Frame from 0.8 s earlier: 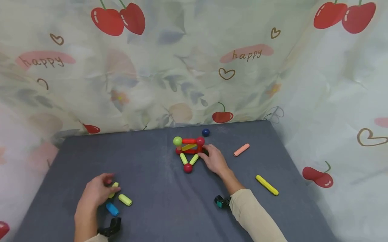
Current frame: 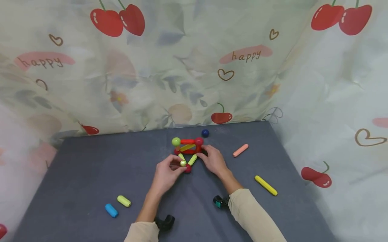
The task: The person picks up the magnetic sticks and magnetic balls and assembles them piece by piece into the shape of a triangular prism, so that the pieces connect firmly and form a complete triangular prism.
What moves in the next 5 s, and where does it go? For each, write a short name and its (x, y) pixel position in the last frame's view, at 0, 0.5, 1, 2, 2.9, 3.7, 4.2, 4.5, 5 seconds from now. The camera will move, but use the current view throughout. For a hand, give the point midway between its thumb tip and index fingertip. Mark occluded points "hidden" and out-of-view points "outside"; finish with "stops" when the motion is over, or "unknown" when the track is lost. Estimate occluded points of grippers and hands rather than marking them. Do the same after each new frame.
short light green magnetic stick: (182, 163) (187, 165) (187, 165) (187, 165) (195, 159) (197, 156) stops
dark blue magnetic ball: (205, 133) (205, 133) (201, 140) (191, 157) (196, 153) (197, 149) stops
long pink magnetic stick: (241, 150) (241, 150) (241, 150) (241, 150) (241, 150) (241, 150) (232, 154) (217, 141) (183, 136)
left hand: (184, 163) (182, 163) (181, 149) (178, 151) (176, 160) stops
right hand: (198, 149) (198, 148) (203, 134) (189, 156) (195, 160) (230, 147) (232, 153) (217, 144) (184, 139)

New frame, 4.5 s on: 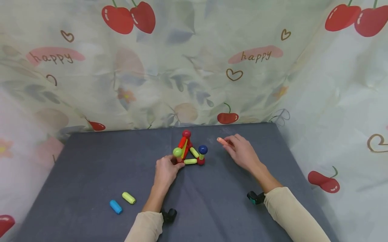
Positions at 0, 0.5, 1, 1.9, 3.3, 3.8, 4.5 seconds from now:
long pink magnetic stick: (223, 142) (190, 135) (190, 146) (190, 154) (193, 156) stops
short light green magnetic stick: (129, 198) (129, 198) (129, 198) (129, 198) (129, 198) (129, 197) (140, 168)
left hand: (183, 161) (183, 161) (182, 160) (183, 161) (151, 168) (136, 191) (143, 167)
right hand: (222, 144) (189, 138) (190, 148) (188, 154) (199, 159) stops

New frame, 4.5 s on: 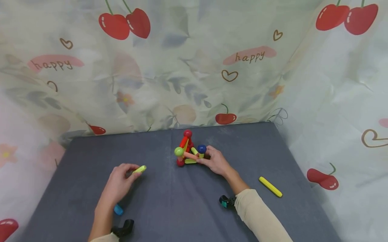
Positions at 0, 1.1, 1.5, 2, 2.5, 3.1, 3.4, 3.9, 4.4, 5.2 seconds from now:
short light green magnetic stick: (201, 155) (201, 155) (201, 155) (201, 155) (190, 164) (181, 154) stops
dark blue magnetic ball: (202, 149) (202, 149) (202, 149) (202, 149) (190, 158) (181, 147) stops
long pink magnetic stick: (191, 156) (191, 156) (191, 156) (191, 156) (182, 156) hidden hidden hidden hidden hidden
short light green magnetic stick: (139, 170) (190, 150) (191, 152) (190, 150) (184, 149) (183, 138) stops
long yellow magnetic stick: (270, 186) (270, 186) (270, 186) (270, 186) (270, 186) (270, 186) (270, 186) (270, 186) (265, 177) (198, 133)
left hand: (143, 169) (192, 149) (192, 151) (181, 157) (186, 156) (183, 154) stops
right hand: (198, 158) (198, 159) (198, 159) (198, 159) (200, 153) (203, 151) (219, 150) (256, 165) (258, 176) (198, 134)

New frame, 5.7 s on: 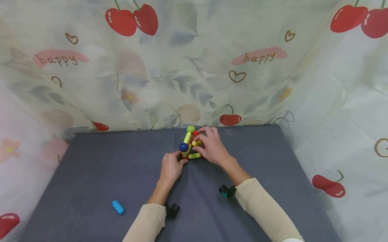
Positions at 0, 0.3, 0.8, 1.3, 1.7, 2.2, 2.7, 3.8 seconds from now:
short blue magnetic stick: (118, 207) (118, 207) (118, 207) (118, 207) (118, 207) (119, 207) (121, 205) (195, 141)
left hand: (186, 154) (186, 155) (185, 154) (185, 153) (157, 161) (129, 193) (126, 200) (195, 142)
right hand: (194, 145) (193, 148) (193, 143) (202, 152) stops

